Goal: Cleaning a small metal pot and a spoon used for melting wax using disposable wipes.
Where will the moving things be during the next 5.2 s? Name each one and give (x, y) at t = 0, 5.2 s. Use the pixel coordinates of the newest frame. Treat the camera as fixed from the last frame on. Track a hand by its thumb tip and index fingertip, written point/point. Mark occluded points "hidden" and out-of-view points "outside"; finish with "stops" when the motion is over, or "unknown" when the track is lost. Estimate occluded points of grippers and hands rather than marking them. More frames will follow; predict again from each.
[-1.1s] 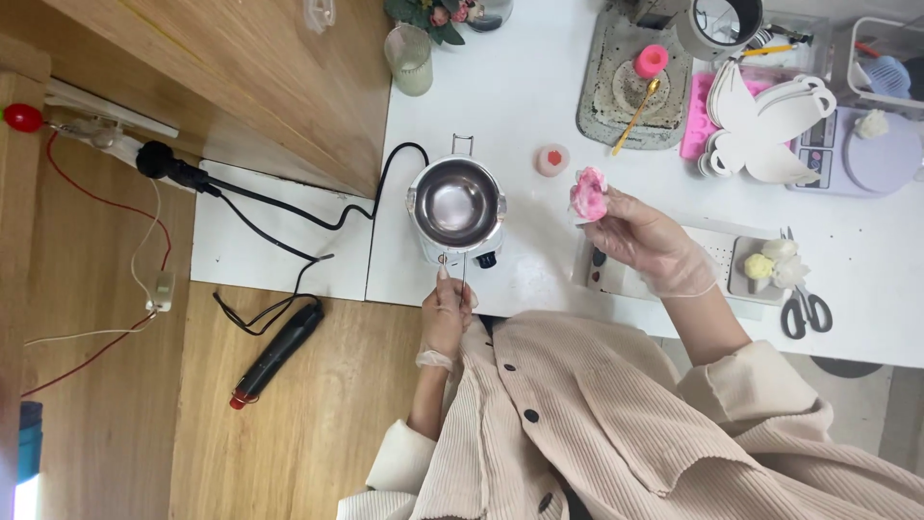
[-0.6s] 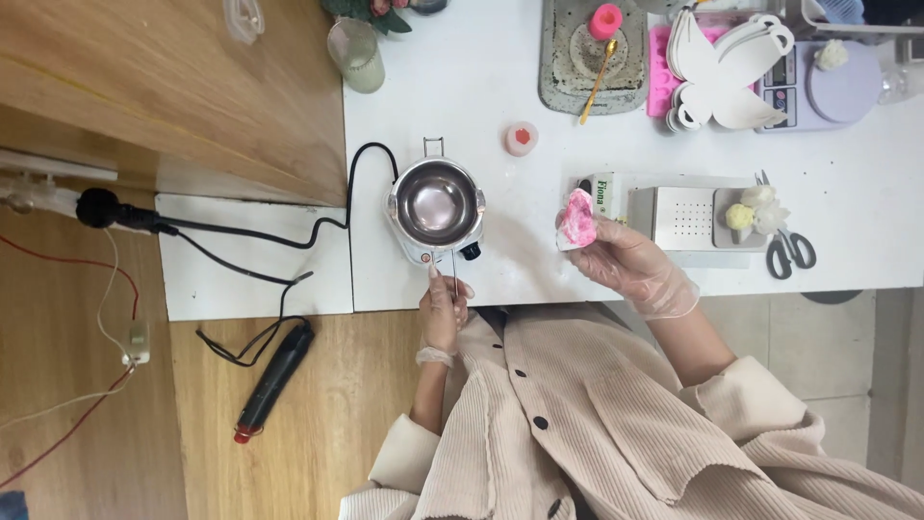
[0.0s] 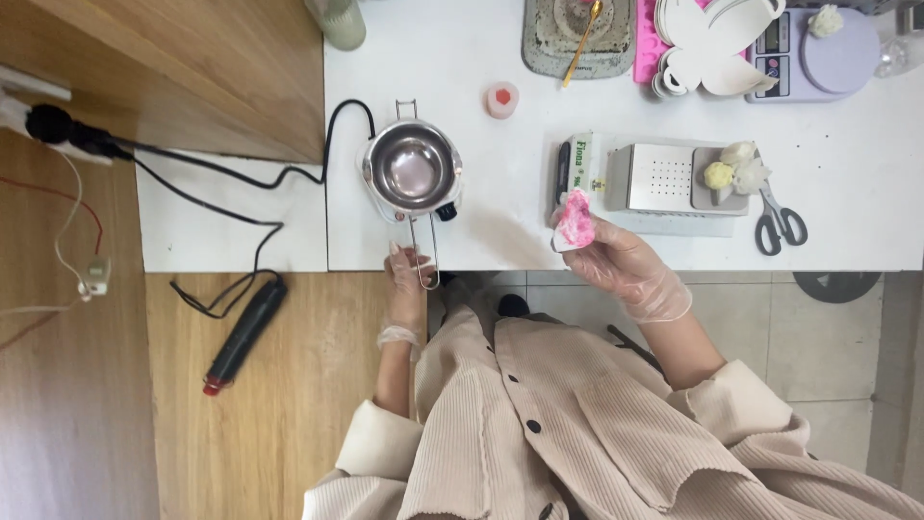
left hand: (392, 247)/(413, 251) outside

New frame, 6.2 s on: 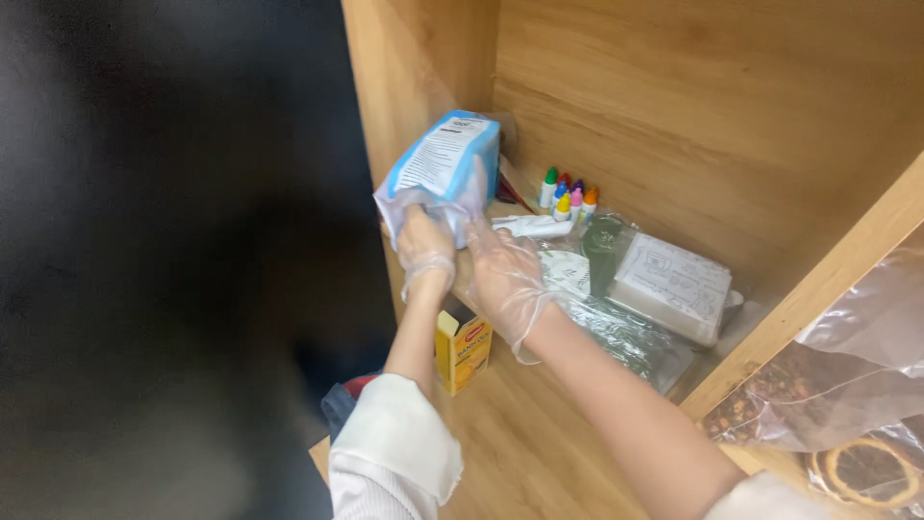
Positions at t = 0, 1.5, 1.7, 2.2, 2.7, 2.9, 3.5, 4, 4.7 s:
white disposable wipe: hidden hidden hidden (439, 215) (441, 211) (449, 210) (447, 208) (453, 237) (443, 257)
left hand: (443, 211)/(426, 206) (434, 222)/(414, 208) (427, 209)/(416, 210) (430, 242)/(424, 236) (433, 246)/(437, 229) (445, 245)/(447, 227) (445, 236)/(441, 225) (438, 220)/(431, 213) (444, 230)/(431, 228)
right hand: (472, 278)/(472, 223) (472, 253)/(468, 233) (470, 257)/(465, 236) (466, 237)/(464, 218) (453, 247)/(452, 234) (456, 244)/(456, 232) (459, 237)/(459, 230) (460, 272)/(465, 262) (470, 303)/(466, 287)

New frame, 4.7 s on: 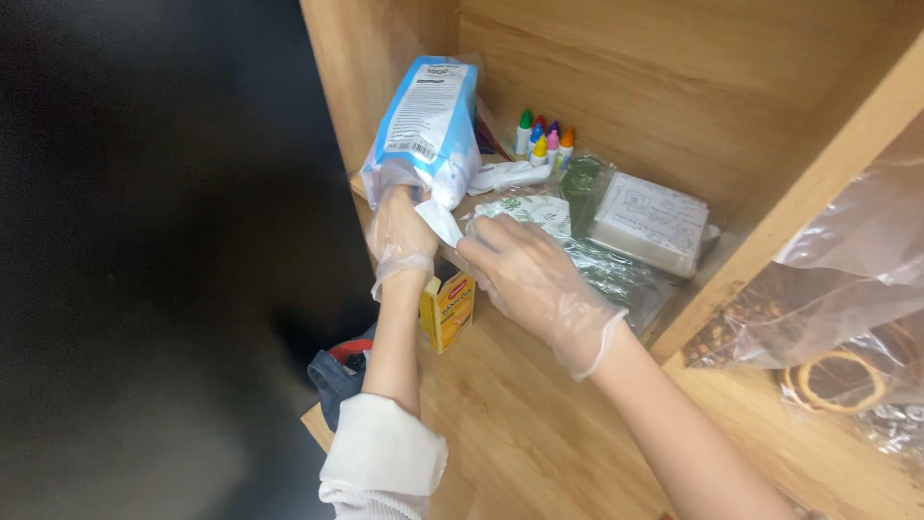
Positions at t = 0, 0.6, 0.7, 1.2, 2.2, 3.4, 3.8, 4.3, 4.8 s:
white disposable wipe: (439, 221) (464, 201) (462, 214) (442, 267) outside hidden hidden hidden hidden
left hand: (429, 192)/(414, 191) (420, 192)/(413, 195) (394, 197)/(404, 193) (409, 225)/(359, 196) outside unknown
right hand: (475, 268)/(469, 251) (503, 199)/(500, 207) (492, 209)/(507, 210) (445, 277)/(446, 248) outside unknown

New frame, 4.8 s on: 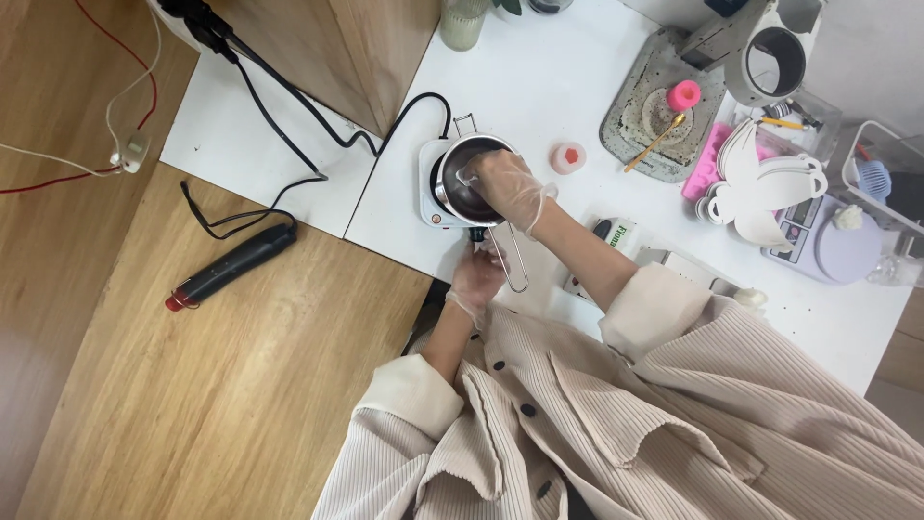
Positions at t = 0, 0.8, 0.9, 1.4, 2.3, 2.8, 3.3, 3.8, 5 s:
white disposable wipe: (466, 178) (454, 180) (472, 186) (485, 137) (483, 141) (482, 143) (459, 166) (464, 151) (456, 160)
left hand: (472, 234)/(487, 236) (475, 225)/(491, 260) (469, 220)/(489, 258) (458, 217)/(475, 261) (454, 215)/(468, 259) stops
right hand: (479, 184)/(466, 178) (474, 181)/(461, 175) (479, 183)/(470, 182) (483, 165)/(475, 158) (489, 171)/(486, 169) (486, 165)/(483, 162) (478, 170)/(471, 168) (462, 154)/(461, 146) (453, 162)/(451, 155)

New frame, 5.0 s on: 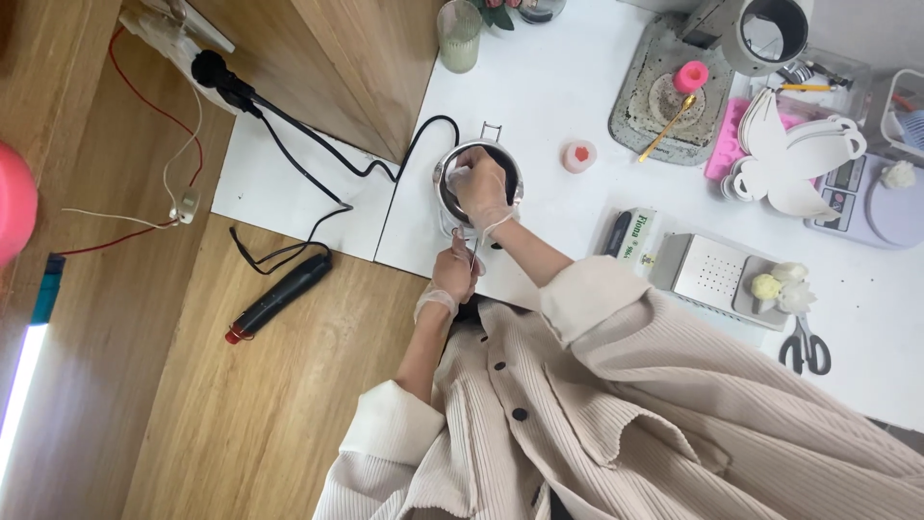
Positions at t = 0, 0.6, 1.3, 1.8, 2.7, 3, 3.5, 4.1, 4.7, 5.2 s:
white disposable wipe: (458, 175) (467, 205) (463, 202) (460, 200) (562, 158) (562, 171) (587, 155) (521, 199) (516, 223) (487, 242)
left hand: (456, 228)/(476, 272) (452, 230)/(471, 269) (463, 228)/(479, 269) (459, 233)/(479, 270) (459, 260)/(461, 268) (460, 259)/(467, 270) (459, 239)/(479, 275) (462, 247)/(435, 226) (414, 228)/(429, 233) (496, 249)/(485, 235)
right hand: (454, 178)/(452, 171) (465, 204)/(460, 203) (485, 205)/(478, 200) (463, 202)/(455, 193) (585, 161)/(557, 122) (593, 165)/(569, 126) (613, 159)/(605, 134) (553, 193)/(541, 175) (551, 212)/(537, 199) (519, 233)/(514, 214)

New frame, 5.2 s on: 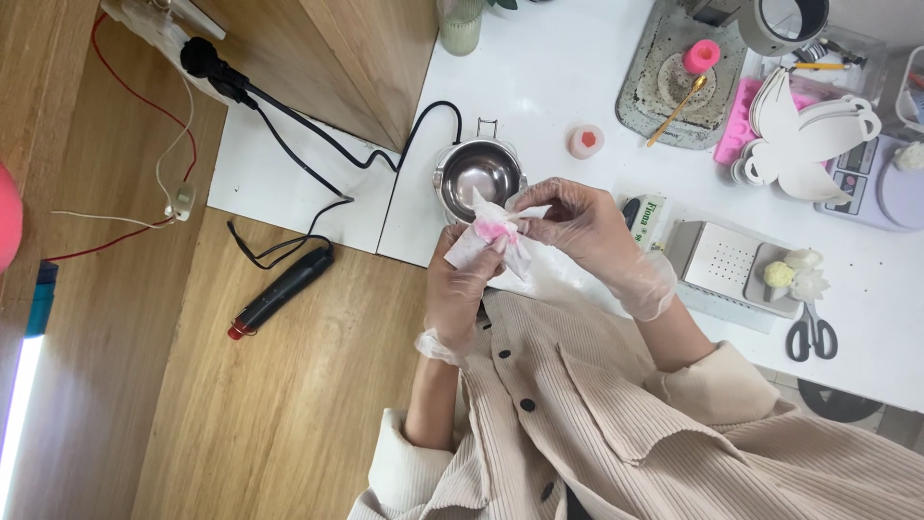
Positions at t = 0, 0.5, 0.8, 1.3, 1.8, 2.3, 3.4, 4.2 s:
white disposable wipe: (489, 234) (494, 225) (495, 221) (494, 222) (488, 216) (487, 182) (458, 177) (479, 184)
left hand: (499, 242)/(487, 227) (490, 230)/(480, 224) (493, 232)/(493, 218) (490, 231)/(453, 191) (501, 255)/(495, 241) (464, 249)/(450, 246) (456, 235)/(484, 269) (453, 235)/(476, 272)
right hand: (523, 225)/(518, 205) (523, 222)/(523, 211) (514, 259)/(504, 243) (509, 242)/(508, 222) (494, 235)/(492, 219) (495, 186)/(488, 173) (485, 194)/(475, 186) (489, 191)/(479, 190)

